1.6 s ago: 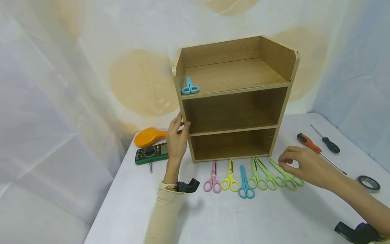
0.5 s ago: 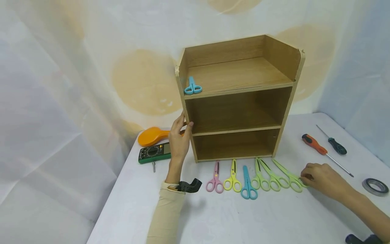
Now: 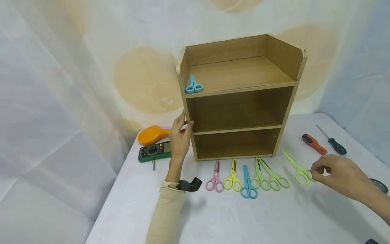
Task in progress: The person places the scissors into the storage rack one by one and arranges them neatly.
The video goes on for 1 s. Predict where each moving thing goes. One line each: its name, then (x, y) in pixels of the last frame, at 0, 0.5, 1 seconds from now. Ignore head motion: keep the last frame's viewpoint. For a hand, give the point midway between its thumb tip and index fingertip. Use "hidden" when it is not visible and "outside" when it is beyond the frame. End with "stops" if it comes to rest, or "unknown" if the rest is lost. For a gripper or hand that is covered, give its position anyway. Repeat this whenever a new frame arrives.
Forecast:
light green scissors: (299, 169) (286, 152) (267, 128)
right hand: (313, 175) (305, 159) (288, 134)

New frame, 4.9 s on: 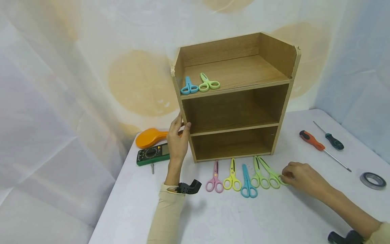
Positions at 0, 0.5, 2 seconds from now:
light green scissors: (272, 174) (276, 172) (238, 92)
right hand: (283, 178) (288, 176) (257, 97)

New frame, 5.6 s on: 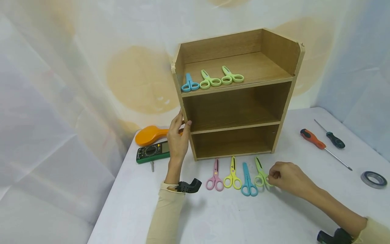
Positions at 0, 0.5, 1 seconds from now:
light green scissors: (262, 174) (269, 163) (268, 112)
right hand: (271, 179) (283, 171) (286, 125)

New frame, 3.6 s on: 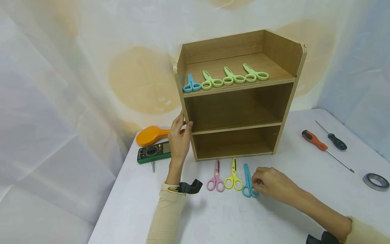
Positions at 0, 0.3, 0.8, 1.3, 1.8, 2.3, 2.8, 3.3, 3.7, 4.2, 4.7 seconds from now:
blue scissors: (249, 182) (249, 182) (251, 176) (246, 158) (221, 134) (204, 121) stops
right hand: (254, 186) (255, 188) (259, 183) (254, 166) (230, 140) (212, 126) (209, 126) (222, 139) (234, 171) (240, 182) (246, 181)

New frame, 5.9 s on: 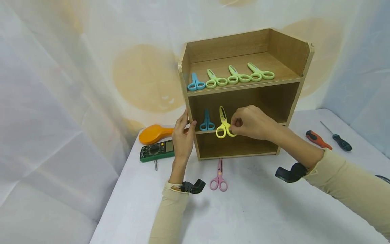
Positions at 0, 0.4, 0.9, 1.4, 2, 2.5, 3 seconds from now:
pink scissors: (219, 176) (219, 176) (219, 176) (219, 176) (220, 176) (225, 180) (238, 166)
right hand: (234, 128) (230, 124) (231, 132) (229, 171) (226, 182) (234, 185) (248, 176)

